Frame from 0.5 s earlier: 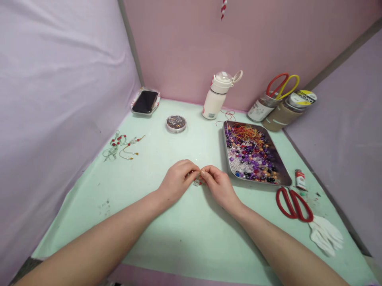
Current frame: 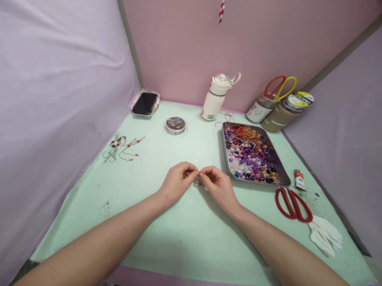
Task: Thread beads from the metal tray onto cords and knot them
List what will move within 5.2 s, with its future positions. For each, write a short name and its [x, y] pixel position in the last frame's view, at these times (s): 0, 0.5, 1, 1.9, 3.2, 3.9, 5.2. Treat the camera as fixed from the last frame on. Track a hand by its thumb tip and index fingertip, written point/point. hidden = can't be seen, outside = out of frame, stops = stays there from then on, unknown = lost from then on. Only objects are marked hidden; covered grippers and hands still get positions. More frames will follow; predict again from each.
green cord with red and pale beads: [198, 182] [196, 180] [197, 181] [196, 180] [196, 181] [198, 181] [198, 164]
left hand: [195, 172]/[198, 175] [192, 172]/[198, 170] [195, 172]/[198, 173] [190, 168]/[193, 170] [180, 162]/[188, 159] [192, 167]/[200, 167] [201, 166]/[204, 167]
right hand: [200, 173]/[200, 176] [201, 173]/[201, 176] [201, 172]/[201, 176] [201, 176]/[200, 180] [219, 174]/[213, 170] [210, 186]/[207, 190] [212, 156]/[213, 163]

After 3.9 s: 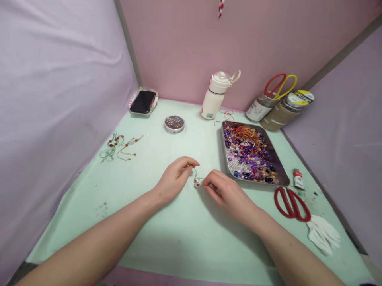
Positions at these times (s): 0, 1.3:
green cord with red and pale beads: [197, 181] [196, 165]
left hand: [191, 167]/[199, 167] [200, 166]/[203, 168]
right hand: [209, 186]/[207, 191] [211, 156]/[212, 163]

